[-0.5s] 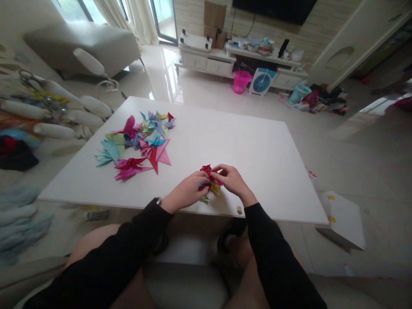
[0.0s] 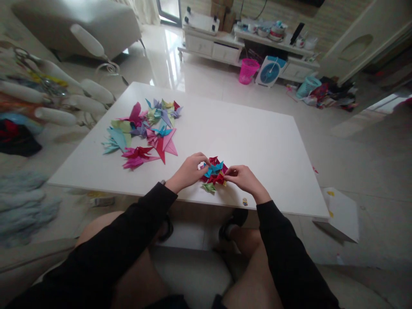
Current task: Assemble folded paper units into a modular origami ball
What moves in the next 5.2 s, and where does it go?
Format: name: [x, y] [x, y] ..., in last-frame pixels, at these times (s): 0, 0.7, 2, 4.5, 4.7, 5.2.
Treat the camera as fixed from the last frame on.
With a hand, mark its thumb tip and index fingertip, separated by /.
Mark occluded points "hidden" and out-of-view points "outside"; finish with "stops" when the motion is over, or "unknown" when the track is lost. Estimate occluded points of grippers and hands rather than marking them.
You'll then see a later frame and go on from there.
light pink origami unit: [152, 136] [152, 136] [152, 136] [151, 135] [163, 135] [211, 144]
left hand: [207, 167]/[212, 167] [207, 162]/[211, 163] [207, 162]/[211, 163] [168, 145]/[166, 142] [178, 148]/[176, 137] [187, 150]/[203, 148]
right hand: [224, 178]/[225, 178] [225, 191]/[225, 194] [222, 188]/[224, 189] [216, 178]/[216, 180] [216, 176]/[214, 177] [220, 150]/[214, 151]

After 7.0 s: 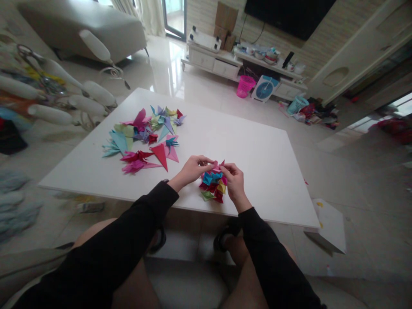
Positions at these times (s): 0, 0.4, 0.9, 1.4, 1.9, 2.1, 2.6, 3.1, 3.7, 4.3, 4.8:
light pink origami unit: [218, 167] [234, 161] [262, 178] [258, 184] [258, 184] [258, 183] [272, 186] [276, 199] [275, 204] [274, 198] [274, 195]
left hand: [216, 166]/[215, 165] [203, 159]/[207, 156] [205, 160]/[209, 158] [201, 160]/[205, 159] [203, 162]/[207, 161] stops
right hand: [221, 166]/[221, 167] [238, 165]/[237, 165] [265, 180]/[266, 181] [264, 187]/[267, 183] [257, 184]/[265, 184] [258, 187]/[265, 184] [274, 188]/[276, 187] [284, 200]/[284, 201] [281, 205]/[282, 204] [281, 194]/[281, 193] [281, 195]/[282, 189]

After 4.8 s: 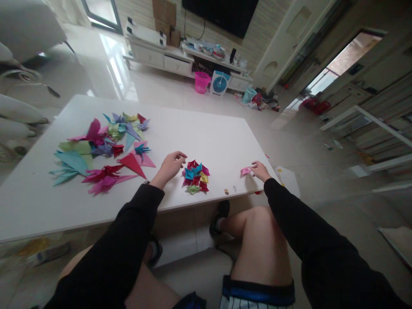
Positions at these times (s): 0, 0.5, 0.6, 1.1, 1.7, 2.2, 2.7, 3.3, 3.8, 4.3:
blue origami unit: [142, 149] [142, 149] [142, 149] [142, 149] [153, 149] [199, 150] [208, 155] [238, 156] [252, 179] [249, 174]
left hand: [184, 161]/[187, 159] [184, 161]/[187, 160] [183, 161]/[187, 160] [157, 163]/[155, 160] [157, 155]/[157, 153] [192, 151]/[191, 151] [202, 159]/[203, 159] [190, 157]/[192, 157] stops
right hand: [251, 170]/[251, 165] [254, 174]/[253, 167] [252, 168]/[251, 162] [205, 166]/[204, 161] [207, 167]/[206, 166] [210, 159]/[210, 161] [210, 155]/[209, 158] [240, 155]/[239, 156] [254, 176]/[255, 177] [249, 172]/[250, 170]

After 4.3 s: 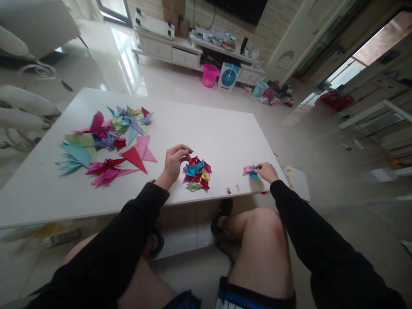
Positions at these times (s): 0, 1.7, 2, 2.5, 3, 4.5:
red origami unit: [107, 166] [107, 166] [135, 141] [178, 151] [193, 162] [199, 160]
right hand: [254, 171]/[255, 169] [211, 157]/[209, 151] [210, 159]/[208, 153] [201, 161]/[200, 161] [199, 157]/[197, 158] [204, 157]/[206, 159]

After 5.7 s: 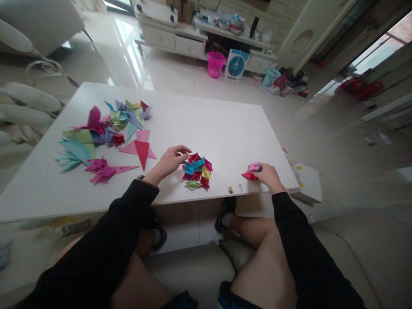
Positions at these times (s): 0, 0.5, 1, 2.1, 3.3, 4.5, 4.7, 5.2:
magenta origami unit: [97, 165] [97, 165] [97, 165] hidden [193, 161] [201, 155] [220, 152] [246, 159]
left hand: [191, 155]/[191, 154] [191, 156]/[191, 155] [190, 157]/[192, 156] [128, 161]/[115, 161] [182, 157]/[178, 157] [178, 157]/[174, 153] stops
right hand: [256, 174]/[256, 172] [255, 170]/[257, 171] [256, 174]/[255, 172] [206, 161]/[208, 162] [199, 154]/[198, 150] [203, 156]/[206, 156] [222, 154]/[224, 154] [249, 161]/[247, 161]

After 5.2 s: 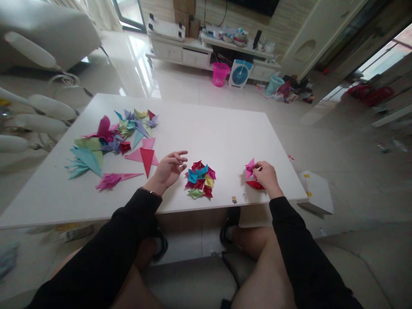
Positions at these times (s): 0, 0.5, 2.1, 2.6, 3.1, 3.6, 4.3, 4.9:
magenta origami unit: [108, 182] [108, 182] [108, 182] [108, 182] [108, 182] [108, 182] [134, 174] [160, 165]
left hand: [182, 164]/[178, 162] [178, 159]/[176, 157] [178, 156]/[178, 153] [178, 156]/[178, 153] [178, 156]/[179, 153] [187, 164]/[189, 162] [132, 175]/[124, 179] [153, 154]/[156, 155]
right hand: [254, 170]/[252, 170] [256, 163]/[253, 163] [254, 173]/[252, 173] [258, 172]/[255, 175] [261, 164]/[261, 165] [229, 164]/[227, 160] [207, 168]/[205, 169] [198, 170]/[196, 170]

